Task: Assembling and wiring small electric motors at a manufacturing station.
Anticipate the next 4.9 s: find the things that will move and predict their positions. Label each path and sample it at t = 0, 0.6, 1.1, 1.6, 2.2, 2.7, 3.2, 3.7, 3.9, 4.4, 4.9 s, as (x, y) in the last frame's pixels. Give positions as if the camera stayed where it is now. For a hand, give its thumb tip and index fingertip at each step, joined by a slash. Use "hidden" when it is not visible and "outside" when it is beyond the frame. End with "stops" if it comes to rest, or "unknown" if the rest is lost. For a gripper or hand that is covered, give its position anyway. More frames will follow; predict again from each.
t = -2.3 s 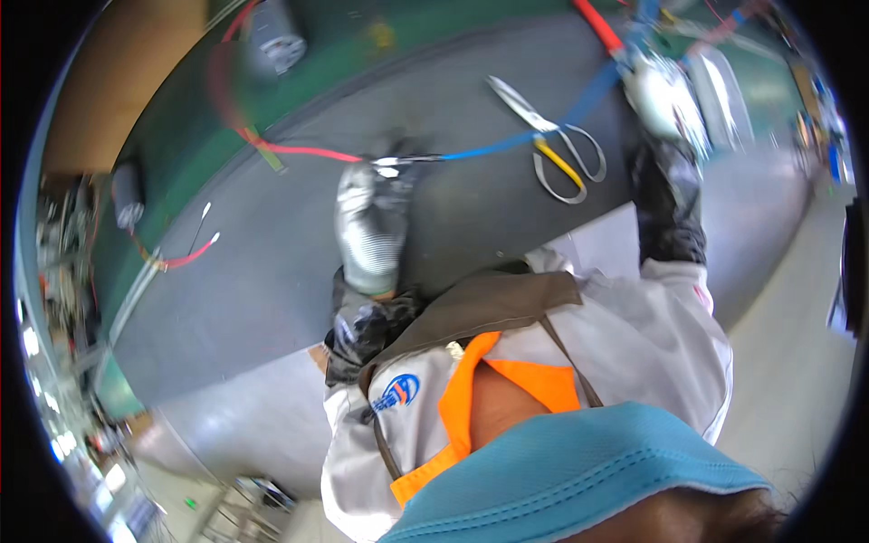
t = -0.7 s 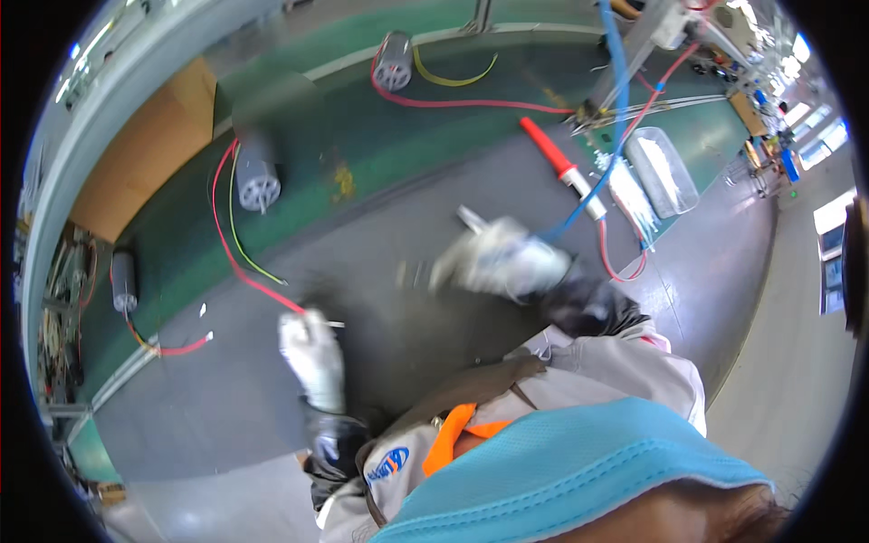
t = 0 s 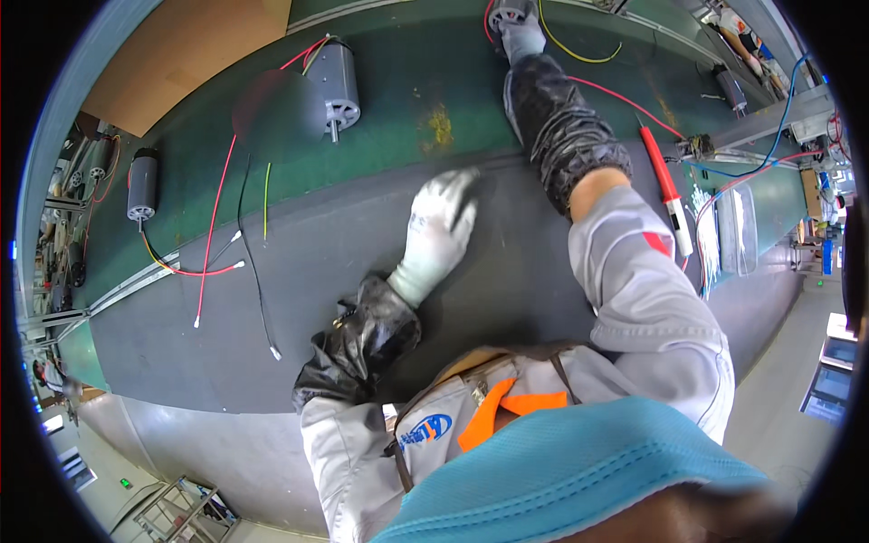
grey motor with wire leads: (511, 16) (491, 277) (468, 323) (441, 268) (476, 322) (507, 329) (488, 346) (501, 341) (503, 339) (510, 338) (510, 336)
white cable tie: hidden hidden hidden hidden hidden (585, 323) (445, 310) (503, 294) (509, 289) (518, 275) (519, 280)
left hand: (474, 206)/(479, 173) (449, 252)/(451, 242) (402, 314)/(410, 299) (420, 230)/(399, 223) (454, 271)/(438, 265) (484, 284)/(451, 299) (455, 287)/(445, 288) (471, 279)/(475, 281) (476, 273)/(472, 272) (492, 280)/(487, 274) (522, 274)/(517, 262)
right hand: (501, 23)/(521, 18) (516, 319)/(488, 281) (462, 294)/(444, 270) (550, 378)/(530, 372) (697, 194)/(691, 199) (648, 287)/(621, 276) (500, 329)/(489, 321) (529, 266)/(513, 242) (532, 271)/(520, 230) (542, 267)/(514, 240) (527, 260)/(513, 246)

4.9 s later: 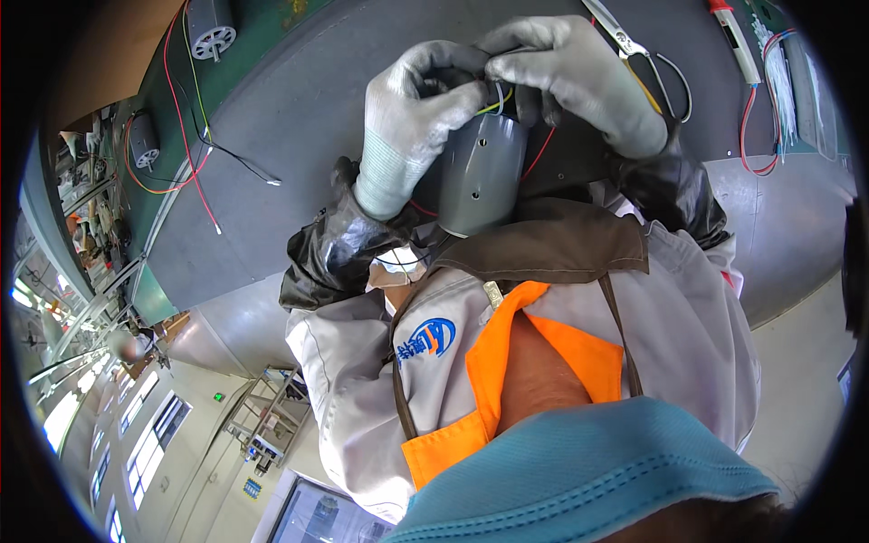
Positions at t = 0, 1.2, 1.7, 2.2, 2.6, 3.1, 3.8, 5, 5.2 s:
scissors with a yellow handle: (631, 52) (631, 52) (631, 49) (664, 113) (581, 97) (669, 43) (625, 51) stops
grey motor with wire leads: (482, 166) (490, 173) (494, 156) (504, 155) (492, 164) (497, 162) outside hidden hidden
white cable tie: (498, 92) (530, 108) (522, 16) (510, 40) (503, 43) hidden hidden hidden hidden
left hand: (479, 78)/(477, 67) (467, 128)/(481, 96) (494, 106)/(479, 78) (478, 20)/(497, 7) (442, 21)/outside (344, 223)/(319, 181) outside (423, 52)/(463, 39) (426, 45)/(463, 32)
right hand: (495, 63)/(486, 52) (537, 71)/(526, 91) (623, 31)/(625, 2) (686, 158)/(677, 110) (594, 146)/(587, 76) (648, 77)/(640, 64) outside (559, 103)/(536, 34) (545, 88)/(528, 27)

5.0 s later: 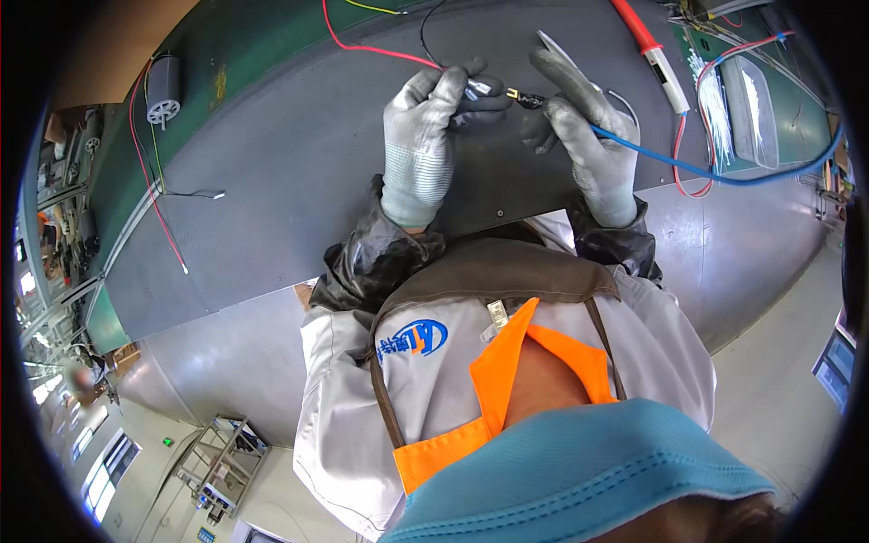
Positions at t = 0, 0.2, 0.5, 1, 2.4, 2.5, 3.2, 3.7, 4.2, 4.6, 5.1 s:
red and white test probe: (652, 52) (652, 52) (652, 52) (652, 52) outside (602, 8) (644, 36) stops
blue test cable with clip: (686, 167) (673, 163) (669, 157) (660, 175) (648, 103) (651, 103) hidden hidden hidden hidden hidden
left hand: (456, 68)/(477, 67) (455, 65)/(477, 63) (460, 67)/(481, 62) (474, 78)/(492, 73) (464, 97)/(476, 80) (455, 84)/(473, 75) (259, 185)/(212, 176) (577, 143)/(607, 107) (594, 124)/(614, 95) (602, 126)/(615, 103) (590, 66)/(602, 48)
right hand: (552, 111)/(536, 64) (540, 103)/(529, 60) (541, 99)/(529, 62) (535, 98)/(526, 61) (578, 16)/outside (638, 41)/(635, 21) (615, 104)/(616, 91) outside outside outside outside

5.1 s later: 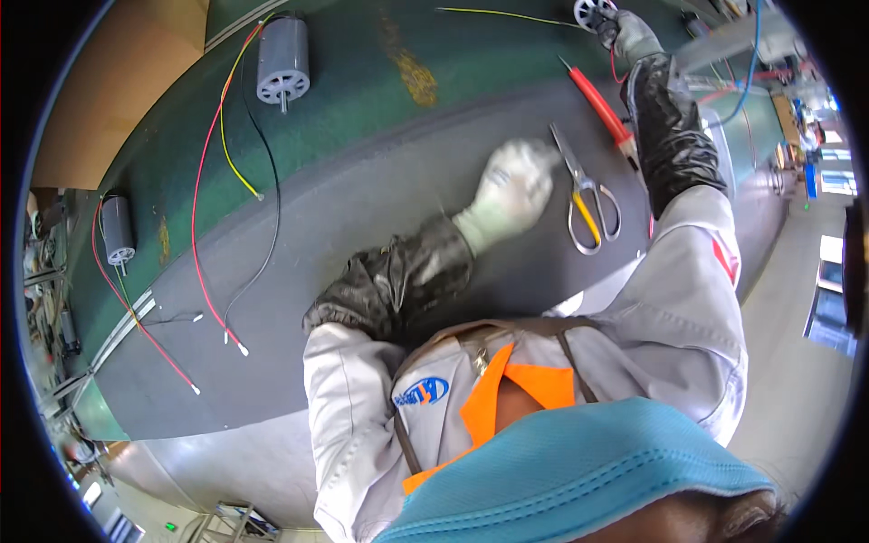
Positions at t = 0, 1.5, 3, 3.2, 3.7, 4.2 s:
grey motor with wire leads: (593, 14) (441, 349) (503, 327) (518, 318) (522, 318) (438, 330)
left hand: (547, 179)/(559, 157) (345, 259)/(330, 231) (369, 240)/(365, 267) (404, 275)/(376, 239) (409, 281)/(381, 235) (391, 283)/(384, 244)
right hand: (597, 20)/(597, 19) (420, 240)/(414, 210) (673, 171)/(664, 170) (692, 152)/(694, 153) (674, 122)/(671, 118) (666, 186)/(650, 161)

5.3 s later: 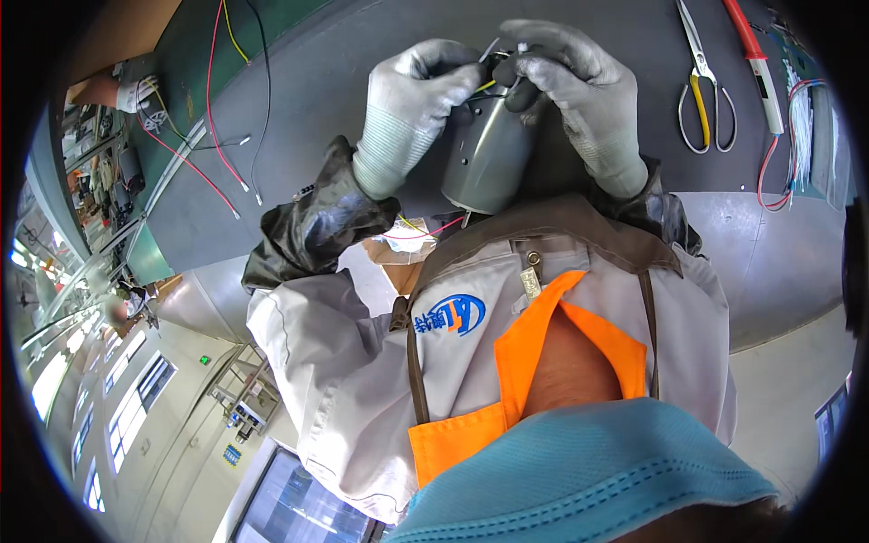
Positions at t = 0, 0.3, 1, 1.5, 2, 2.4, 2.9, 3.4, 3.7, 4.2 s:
grey motor with wire leads: (489, 147) (493, 147) (496, 148) (496, 151) (498, 150) (503, 156) (516, 145) (515, 154) (510, 163) (512, 145)
white cable tie: (508, 81) (514, 73) (532, 71) (533, 70) (535, 71) (546, 82) (557, 59) (552, 50) (583, 61) (628, 82)
left hand: (477, 71)/(474, 65) (485, 73)/(484, 64) (505, 69)/(503, 62) (507, 70)/(505, 61) (507, 71)/(510, 65) (528, 75)/(532, 58) (501, 95)/(497, 56) (534, 101)/(535, 88) (520, 134)/(541, 111) (571, 87)/(572, 63)
right hand: (527, 60)/(511, 33) (530, 60)/(525, 9) (550, 59)/(547, 7) (545, 58)/(543, 6) (549, 61)/(552, 3) (542, 71)/(518, 40) (590, 38)/(586, 33) (585, 33)/(558, 36) (569, 46)/(546, 48) (698, 147)/(714, 115)

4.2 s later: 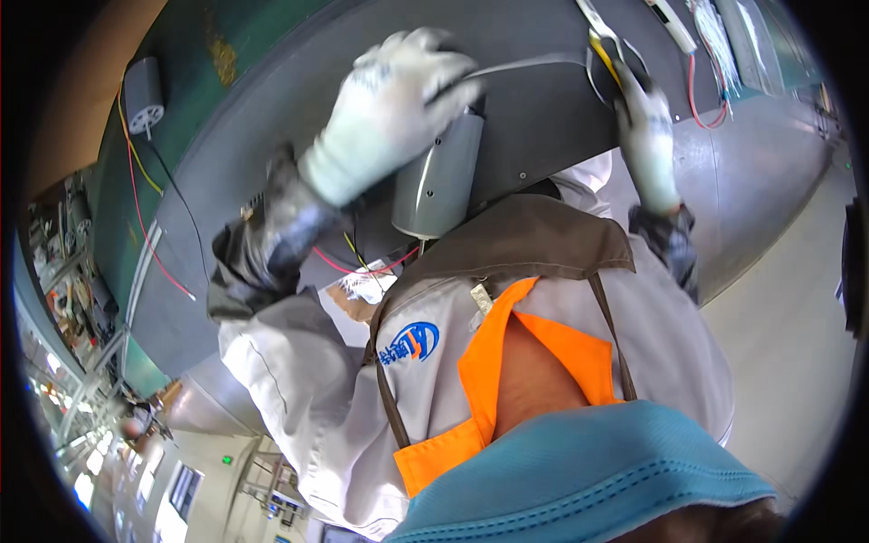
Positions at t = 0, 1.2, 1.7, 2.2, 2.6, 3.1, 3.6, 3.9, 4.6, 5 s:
red and white test probe: (671, 23) (671, 23) (671, 23) (671, 23) (671, 23) (671, 23) (671, 23) (671, 23) (671, 23) outside
blue test cable with clip: hidden hidden hidden hidden hidden outside (646, 164) (642, 199) (622, 88) (664, 103)
scissors with a yellow handle: (606, 41) (510, 116) (569, 53) (529, 61) stops
grey motor with wire leads: (440, 166) (446, 154) (436, 167) (414, 170) outside hidden hidden hidden hidden outside
white cable tie: (523, 62) (438, 66) hidden hidden hidden hidden hidden hidden hidden hidden
left hand: (468, 89)/(464, 65) (367, 27)/(401, 22) (342, 316)/(334, 307) (420, 195)/(366, 135) (242, 11)/(261, 12) (362, 267)/(377, 257) (370, 87)/(405, 80) (387, 64)/(419, 61) (404, 88)/(431, 74) (397, 81)/(434, 65)
right hand: (623, 102)/(626, 64) (540, 157)/(526, 73) (594, 57)/(585, 21) (439, 162)/(443, 158) (417, 1)/outside outside (490, 134)/(454, 94) (484, 122)/(460, 72) (514, 83)/(503, 17) outside

